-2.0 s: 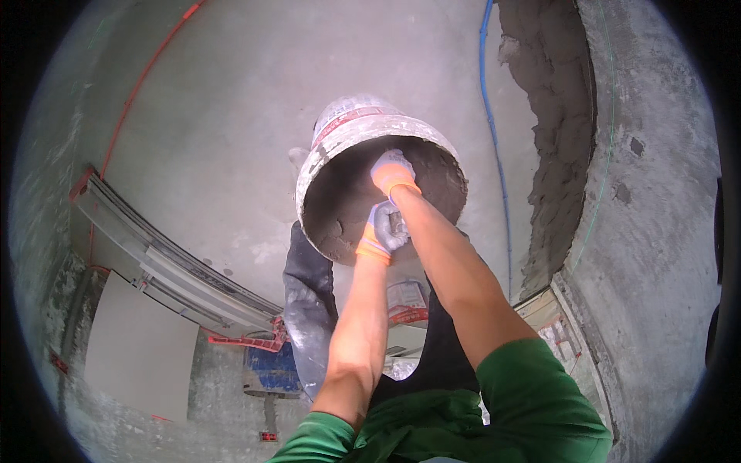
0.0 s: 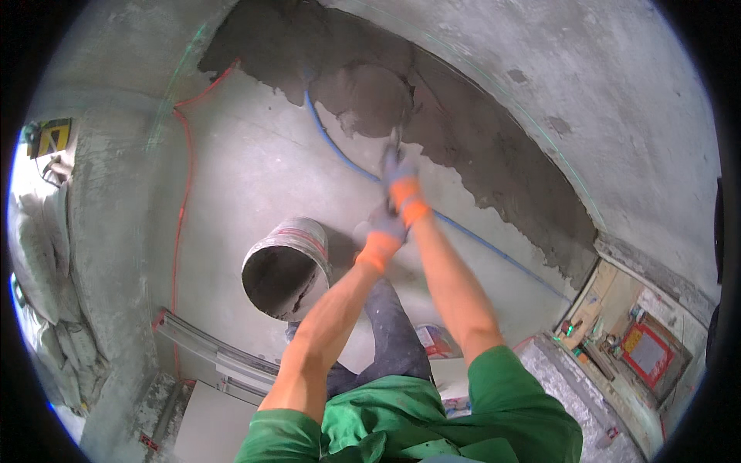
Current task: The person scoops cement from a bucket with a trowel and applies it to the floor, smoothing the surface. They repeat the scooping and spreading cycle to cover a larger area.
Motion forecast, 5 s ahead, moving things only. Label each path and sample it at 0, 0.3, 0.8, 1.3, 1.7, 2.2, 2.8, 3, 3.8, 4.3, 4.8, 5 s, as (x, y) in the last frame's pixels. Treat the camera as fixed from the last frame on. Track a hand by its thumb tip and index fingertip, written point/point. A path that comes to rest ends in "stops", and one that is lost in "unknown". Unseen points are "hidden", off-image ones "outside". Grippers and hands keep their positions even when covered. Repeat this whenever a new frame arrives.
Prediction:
round scoop trowel with dark handle: (388, 122) (472, 105) (361, 228) (306, 269) (314, 289) (287, 283) (251, 323) (276, 268) (581, 225) (314, 296) (330, 284) (343, 284)
left hand: (413, 218)/(405, 214) (459, 224)/(451, 218) (375, 346)/(377, 341) (314, 303)/(314, 306) (313, 289)/(312, 291) (315, 310)/(315, 312) (353, 366)/(328, 357) (380, 361)/(373, 342) (508, 299)/(503, 286) (372, 368)/(370, 352) (335, 277)/(339, 273) (345, 277)/(347, 275)
right hand: (390, 163)/(389, 162) (473, 155)/(459, 169) (344, 293)/(350, 301) (310, 263)/(306, 275) (303, 277)/(305, 283) (289, 293)/(293, 299) (282, 339)/(276, 350) (328, 330)/(320, 313) (558, 251)/(539, 263) (335, 337)/(336, 329) (314, 260)/(318, 258) (327, 262)/(333, 260)

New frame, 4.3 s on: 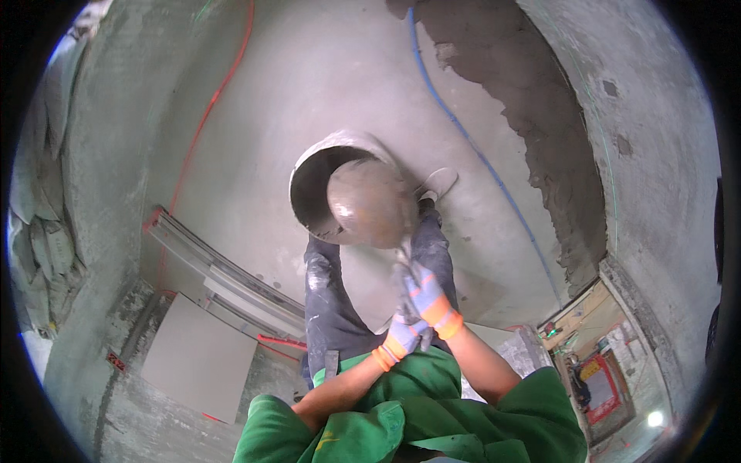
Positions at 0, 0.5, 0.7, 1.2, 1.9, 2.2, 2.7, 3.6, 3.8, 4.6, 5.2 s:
white cement bucket: (336, 183) (336, 183) (336, 183) (336, 183) (336, 183) (336, 183) (336, 183) (359, 218) (357, 217) (359, 216) (352, 262)
round scoop trowel with dark handle: (384, 220) (381, 212) (393, 215) (396, 246) (383, 193) outside hidden (564, 262) (524, 328) (340, 417) (307, 430)
left hand: (430, 317)/(429, 298) (394, 205)/(397, 202) (402, 208)/(404, 206) (390, 236)/(395, 241) (466, 314)/(453, 280) (492, 134)/(479, 110) (600, 104)/(583, 74) (331, 230)/(324, 225) (278, 226)/(271, 228) (356, 152)/(358, 146) (342, 194)/(350, 184)
right hand: (403, 273)/(401, 264) (367, 181)/(369, 180) (378, 187)/(383, 187) (370, 232)/(372, 239) (435, 226)/(402, 234) (518, 42)/(501, 39) (636, 49)/(612, 42) (548, 270)/(538, 277) (510, 333)/(499, 338) (328, 419)/(320, 420) (303, 429)/(298, 427)

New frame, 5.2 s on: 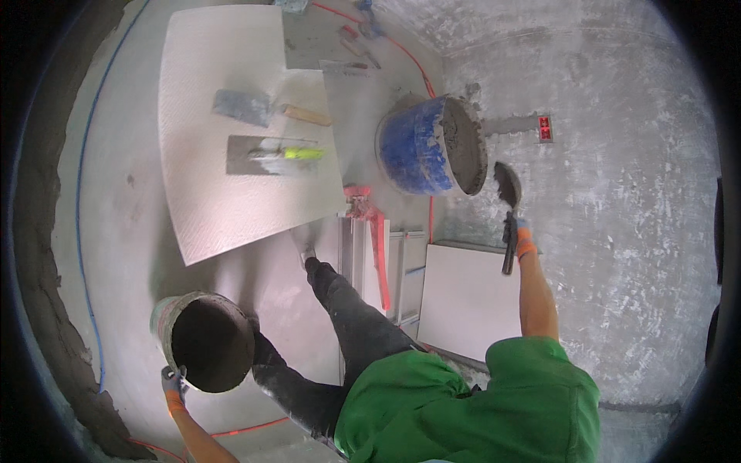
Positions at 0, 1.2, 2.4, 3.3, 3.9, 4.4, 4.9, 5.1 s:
white cement bucket: (204, 340) (189, 335) (38, 307) (24, 238) hidden hidden hidden hidden
rectangular trowel with wooden handle: (264, 110) (284, 80) hidden hidden hidden hidden (31, 198) hidden
left hand: (181, 370)/(173, 367) (196, 353)/(195, 358) (54, 324)/(61, 314) (42, 279)/(50, 288) unknown
right hand: (509, 211)/(506, 221) (329, 114)/(333, 104) outside unknown

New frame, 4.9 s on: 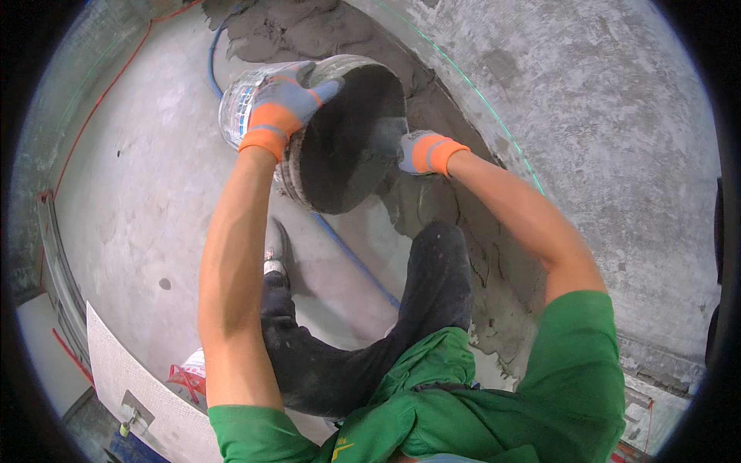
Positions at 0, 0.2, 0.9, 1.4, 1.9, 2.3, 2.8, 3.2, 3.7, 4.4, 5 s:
white cement bucket: (318, 131) (318, 134) (321, 135) (323, 139) (330, 139) (326, 145) (314, 134) (304, 130) (307, 142) (319, 144) (317, 128)
rectangular trowel with wooden handle: (389, 139) (393, 105) (383, 182) (348, 233) (537, 176) (508, 182) (380, 91) (361, 142) (343, 194) (483, 188) (425, 114)
left hand: (336, 86)/(307, 67) (357, 83)/(327, 67) (340, 87)/(312, 65) (334, 107)/(313, 77) (322, 91)/(300, 76) (310, 108)/(285, 84) (323, 89)/(298, 68) (318, 94)/(296, 74) (307, 112)/(286, 86) (300, 103)/(281, 84) (317, 72)/(284, 62)
right hand: (409, 152)/(412, 149) (407, 117)/(408, 105) (379, 191)/(386, 193) (360, 232)/(353, 245) (514, 242)/(520, 224) (480, 210)/(490, 205) (382, 115)/(389, 100) (327, 128)/(325, 121) (327, 199)/(328, 194) (470, 239)/(477, 217) (444, 162)/(452, 144)

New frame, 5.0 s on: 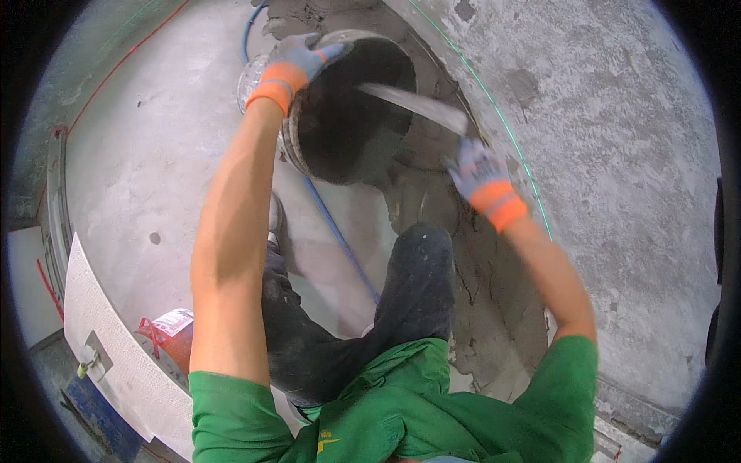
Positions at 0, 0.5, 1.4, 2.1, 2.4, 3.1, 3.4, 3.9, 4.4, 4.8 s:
rectangular trowel with wooden handle: (440, 113) (417, 130) (380, 158) (487, 217) (490, 151) (460, 91) (458, 79) (440, 83) (431, 66) (401, 66)
left hand: (344, 52)/(315, 40) (336, 40)/(310, 36) (345, 53)/(319, 44) (319, 38)/(303, 36) (345, 41)/(316, 30) (354, 35)/(326, 30) (347, 32)/(321, 31) (336, 34)/(311, 29) (342, 37)/(327, 34) (357, 44)/(333, 34)
right hand: (451, 163)/(462, 147) (377, 77)/(380, 73) (375, 169)/(381, 178) (472, 247)/(487, 242) (480, 191)/(500, 176) (455, 130)/(474, 125) (464, 128)/(485, 117) (455, 135)/(471, 117) (444, 107)/(464, 97) (415, 103)/(432, 93)

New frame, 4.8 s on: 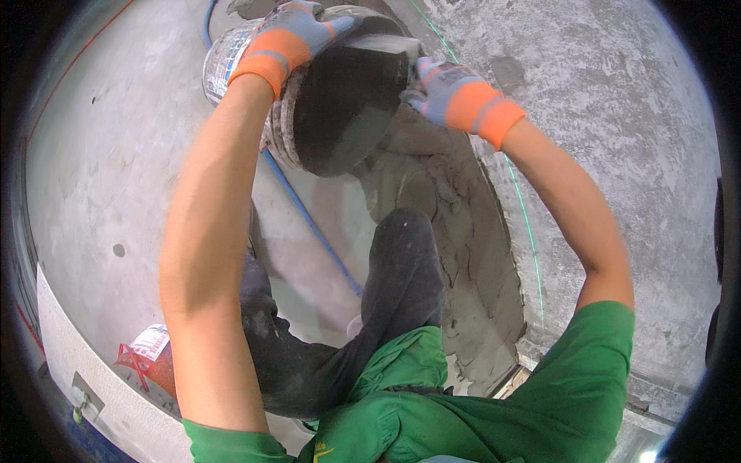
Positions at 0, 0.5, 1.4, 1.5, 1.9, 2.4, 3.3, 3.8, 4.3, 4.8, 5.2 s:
white cement bucket: (317, 88) (316, 94) (306, 107) (307, 105) (306, 115) (293, 124) (302, 107) (304, 110) (300, 119) (304, 109) (288, 89)
rectangular trowel with wooden handle: (396, 47) (391, 88) (347, 122) (357, 81) (317, 128) (321, 123) (309, 138) (304, 144) (278, 155) (269, 108) (429, 139)
left hand: (350, 20)/(319, 9) (355, 37)/(316, 27) (285, 46)/(272, 28) (285, 42)/(271, 23) (277, 48)/(268, 27) (257, 44)/(255, 28) (267, 42)/(260, 27) (275, 57)/(270, 36) (258, 62)/(258, 41) (269, 41)/(262, 29) (258, 13)/(254, 10)
right hand: (411, 90)/(428, 79) (381, 112)/(390, 111) (349, 145)/(351, 144) (345, 119)/(344, 116) (312, 120)/(310, 119) (333, 114)/(338, 104) (321, 133)/(329, 128) (294, 138)/(293, 134) (264, 152)/(267, 142) (268, 157)/(277, 146) (445, 228)/(455, 195)

